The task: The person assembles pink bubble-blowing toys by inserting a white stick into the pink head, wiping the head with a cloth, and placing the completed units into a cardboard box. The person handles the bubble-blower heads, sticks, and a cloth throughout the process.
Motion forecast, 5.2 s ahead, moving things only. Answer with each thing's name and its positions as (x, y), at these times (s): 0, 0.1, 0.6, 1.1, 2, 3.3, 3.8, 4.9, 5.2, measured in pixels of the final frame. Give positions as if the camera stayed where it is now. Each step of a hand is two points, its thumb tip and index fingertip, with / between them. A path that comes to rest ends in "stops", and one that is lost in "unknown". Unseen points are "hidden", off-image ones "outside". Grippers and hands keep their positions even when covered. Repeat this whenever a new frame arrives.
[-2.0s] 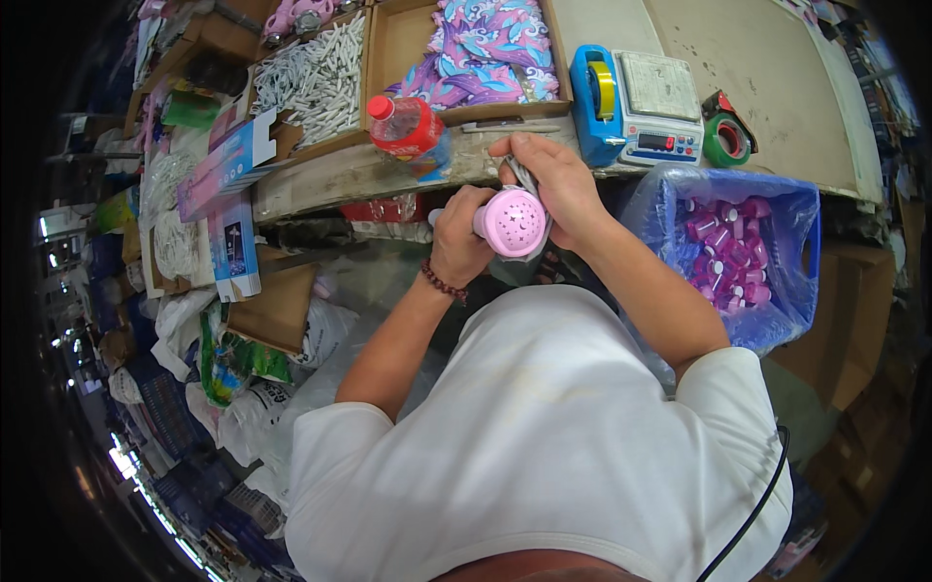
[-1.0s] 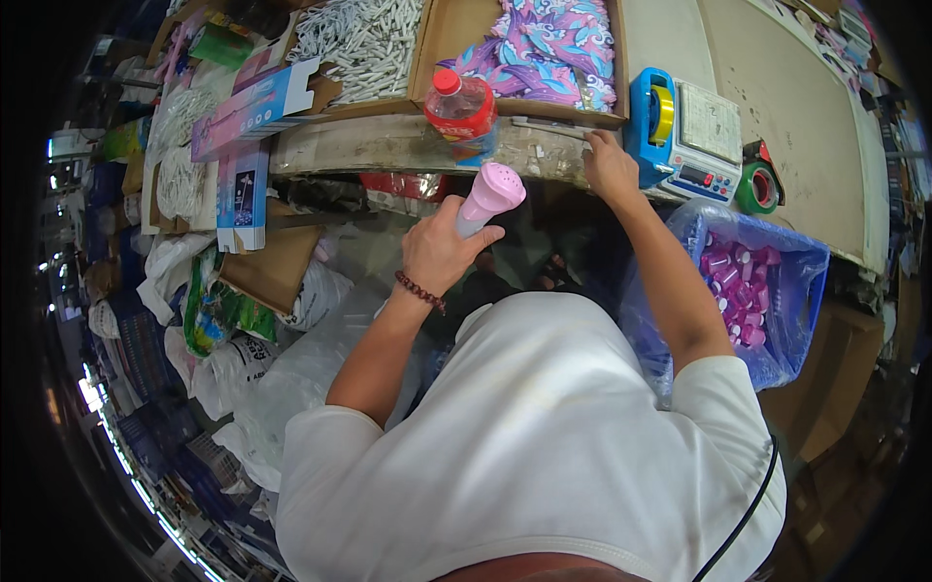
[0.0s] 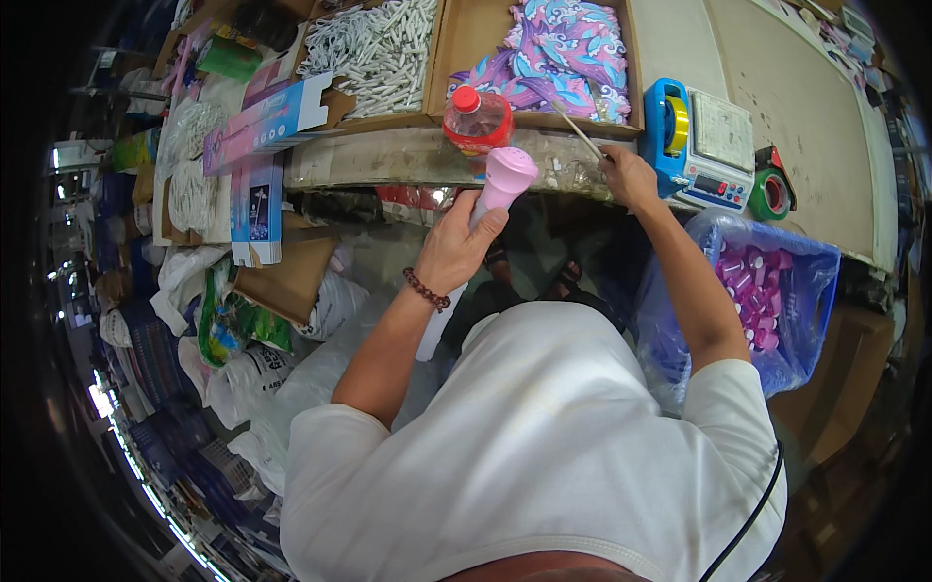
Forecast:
pink-headed toy wand with white handle: (473, 233) (477, 232) (494, 228) (487, 238) (470, 237) (275, 147) (297, 129) (346, 154) (336, 163)
grey wiping cloth: hidden (625, 212) hidden hidden hidden (405, 141) stops
small white stick: hidden hidden hidden hidden hidden hidden (297, 109) (349, 141) (364, 150)
left hand: (500, 210)/(489, 199) (505, 211)/(492, 198) (517, 206)/(502, 190) (514, 207)/(492, 193) (476, 198)/(455, 190) (247, 130)/(282, 100) (264, 119)/(307, 83) (349, 176)/(355, 132) (340, 171)/(358, 146)
right hand: (602, 163)/(602, 152) (598, 165)/(597, 155) (606, 159)/(600, 153) (609, 159)/(604, 152) (588, 193)/(590, 192) (365, 72)/(374, 62) (304, 121)/(306, 104) (355, 161)/(380, 164) (358, 129)/(357, 130)

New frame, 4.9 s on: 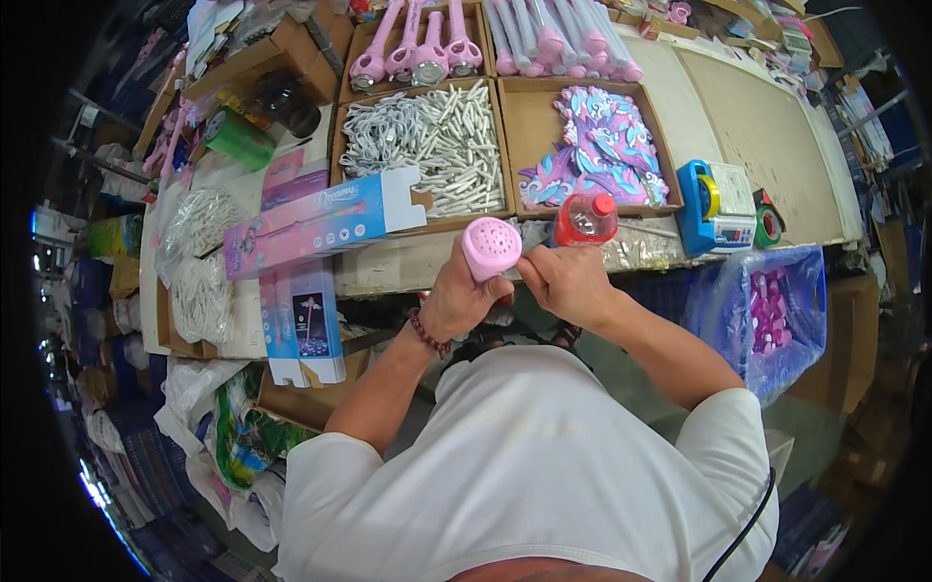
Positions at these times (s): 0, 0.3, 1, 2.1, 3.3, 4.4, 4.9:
pink-headed toy wand with white handle: (492, 259) (480, 270) (443, 272) (453, 264) (452, 286) (428, 284) (424, 288)
small white stick: (517, 247) (531, 256) (475, 260) hidden (468, 253) hidden (471, 241)
left hand: (509, 283)/(491, 236) (498, 278)/(494, 250) (472, 280)/(464, 246) (464, 256)/(469, 249) (444, 267)/(449, 260) (384, 266)/(405, 246) (396, 277)/(409, 256)
right hand: (513, 267)/(533, 268) (529, 235)/(512, 235) (488, 259)/(511, 270) (492, 218)/(500, 242) (473, 256)/(474, 248) (500, 250)/(493, 238) (482, 249)/(480, 239)

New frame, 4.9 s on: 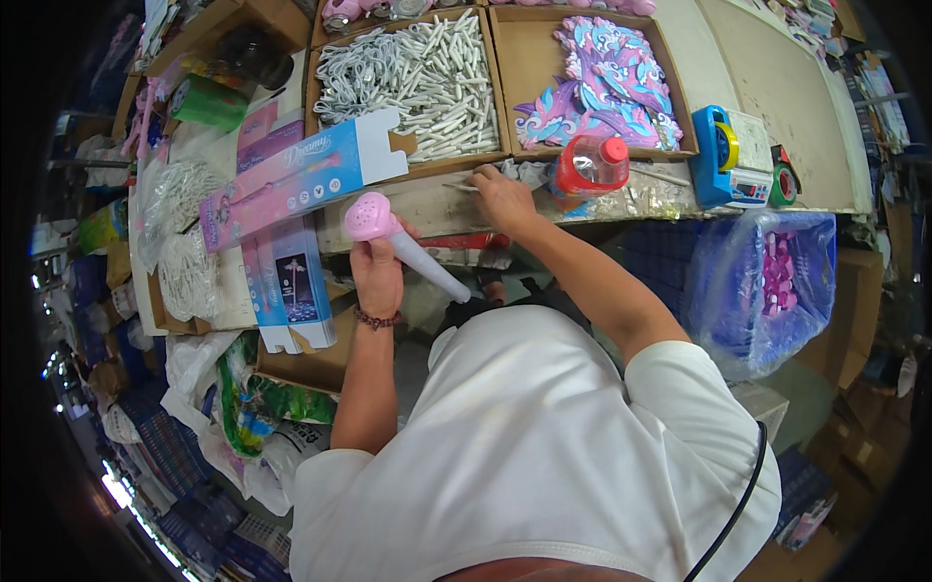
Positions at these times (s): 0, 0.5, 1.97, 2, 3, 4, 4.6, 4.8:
pink-headed toy wand with white handle: (408, 249) (412, 238) (455, 250) (455, 250) (444, 245) (467, 246) (495, 278) (498, 281)
left hand: (374, 240)/(390, 212) (387, 224)/(388, 193) (449, 220)/(448, 190) (448, 217)/(447, 188) (433, 198)/(432, 180) (448, 190)/(448, 176) (468, 220)/(470, 212) (469, 224)/(472, 216)
right hand: (475, 194)/(472, 183) (513, 213)/(511, 200) (463, 220)/(449, 194) (461, 217)/(447, 191) (445, 193)/(436, 181) (457, 185)/(449, 178) (479, 215)/(471, 208) (480, 217)/(473, 212)

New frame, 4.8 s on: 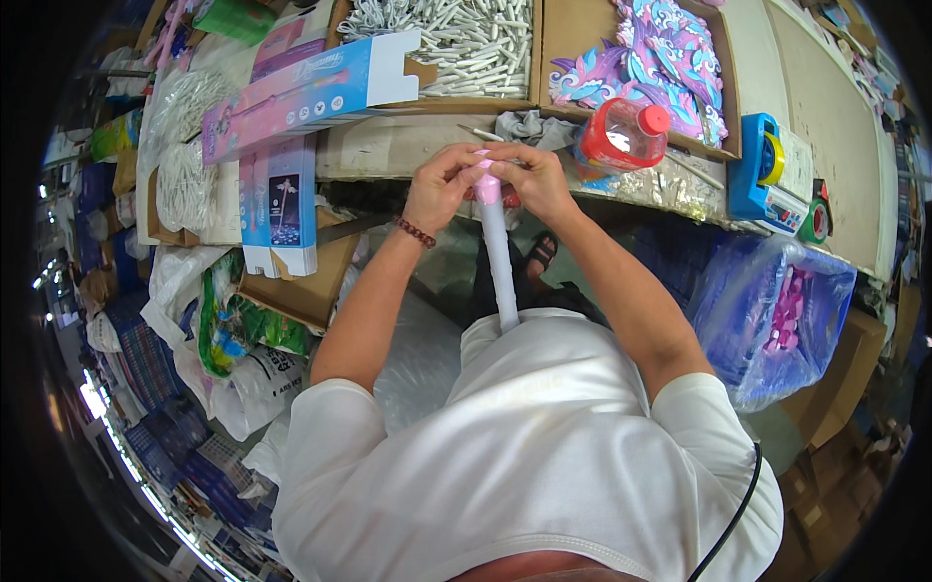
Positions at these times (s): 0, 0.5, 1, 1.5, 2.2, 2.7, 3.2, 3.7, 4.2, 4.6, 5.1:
pink-headed toy wand with white handle: (495, 239) (497, 238) (498, 239) (494, 240) (491, 247) (478, 243) (470, 238) (486, 242) (496, 243) stops
cream toothbrush: (690, 169) (690, 169) (690, 169) (690, 169) (690, 169) (690, 169) (690, 169) (687, 165) (523, 191) (517, 194) (531, 197)
left hand: (477, 170)/(482, 162) (479, 171)/(482, 163) (478, 169)/(483, 162) (477, 173)/(482, 157) (473, 180)/(479, 168) (454, 179)/(460, 165) (440, 175)/(447, 161) (461, 176)/(468, 164) (474, 173)/(484, 158) stops
right hand: (491, 166)/(483, 158) (490, 164)/(484, 157) (495, 166)/(488, 155) (491, 171)/(486, 153) (484, 172)/(480, 161) (531, 192)/(526, 180) (634, 205)/(635, 194) (700, 182)/(702, 179) (551, 224)/(535, 198) (542, 222)/(523, 195) (550, 224)/(536, 200)

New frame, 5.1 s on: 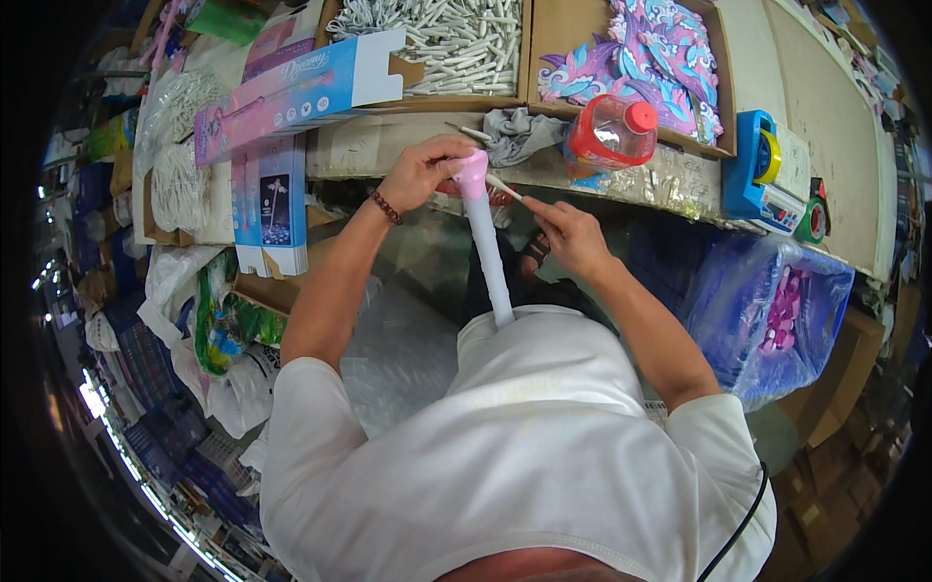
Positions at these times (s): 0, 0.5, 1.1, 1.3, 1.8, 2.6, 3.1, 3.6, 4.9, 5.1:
cream toothbrush: (517, 196) (508, 185) (512, 195) (509, 183) (512, 171) (521, 173) (526, 186) (523, 181) (511, 187) (513, 198)
left hand: (459, 168)/(471, 156) (467, 165)/(480, 155) (466, 164)/(480, 154) (467, 164)/(482, 152) (471, 163)/(481, 142) (475, 160)/(480, 128) (472, 180)/(467, 159) (481, 183)/(473, 164) (478, 180)/(466, 153) (475, 186)/(460, 159)
right hand: (539, 223)/(524, 199) (534, 213)/(516, 189) (535, 219)/(519, 198) (530, 211)/(515, 189) (526, 202)/(515, 181) (529, 204)/(518, 181) (543, 223)/(535, 197) (536, 221)/(528, 193) (526, 221)/(515, 191) (528, 234)/(517, 203)

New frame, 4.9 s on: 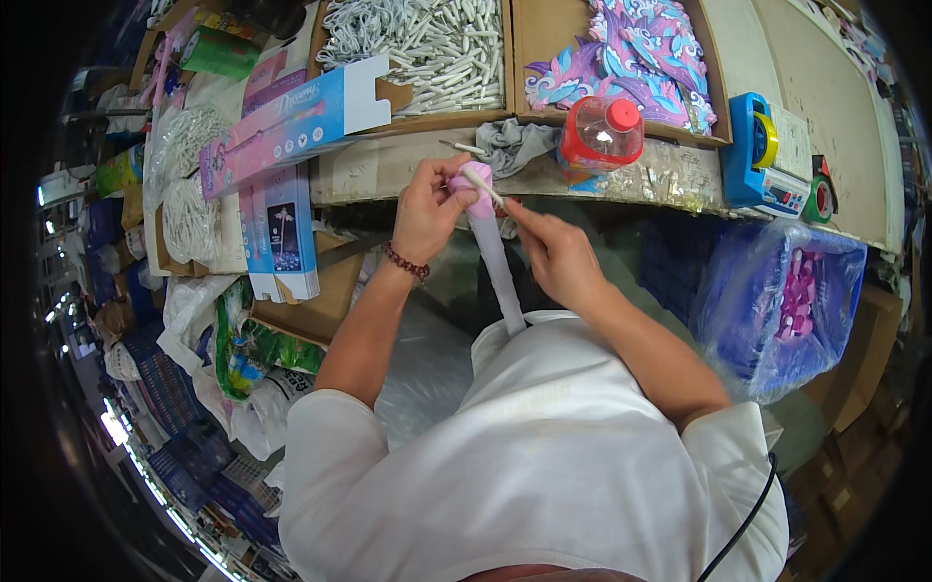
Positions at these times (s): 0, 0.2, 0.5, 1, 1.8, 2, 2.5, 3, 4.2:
pink-headed toy wand with white handle: (491, 247) (487, 247) (490, 246) (487, 248) (510, 251) (510, 251) (507, 254) (503, 257) (486, 249)
cream toothbrush: (498, 199) (500, 213) (488, 216) (534, 221) (529, 165) (533, 161) (537, 162) (523, 170) (525, 233)
left hand: (473, 194)/(459, 170) (470, 201)/(453, 176) (472, 207)/(451, 175) (467, 232)/(446, 183) (491, 242)/(494, 222) (492, 243)/(493, 221) (487, 219)/(490, 184) (483, 224)/(484, 190) (469, 220)/(459, 160)
right hand: (522, 231)/(509, 202) (525, 243)/(511, 213) (522, 251)/(505, 218) (558, 265)/(551, 230) (515, 204)/(502, 197) (517, 199)/(500, 196) (519, 199)/(501, 200) (503, 223)/(494, 217) (558, 276)/(543, 240)

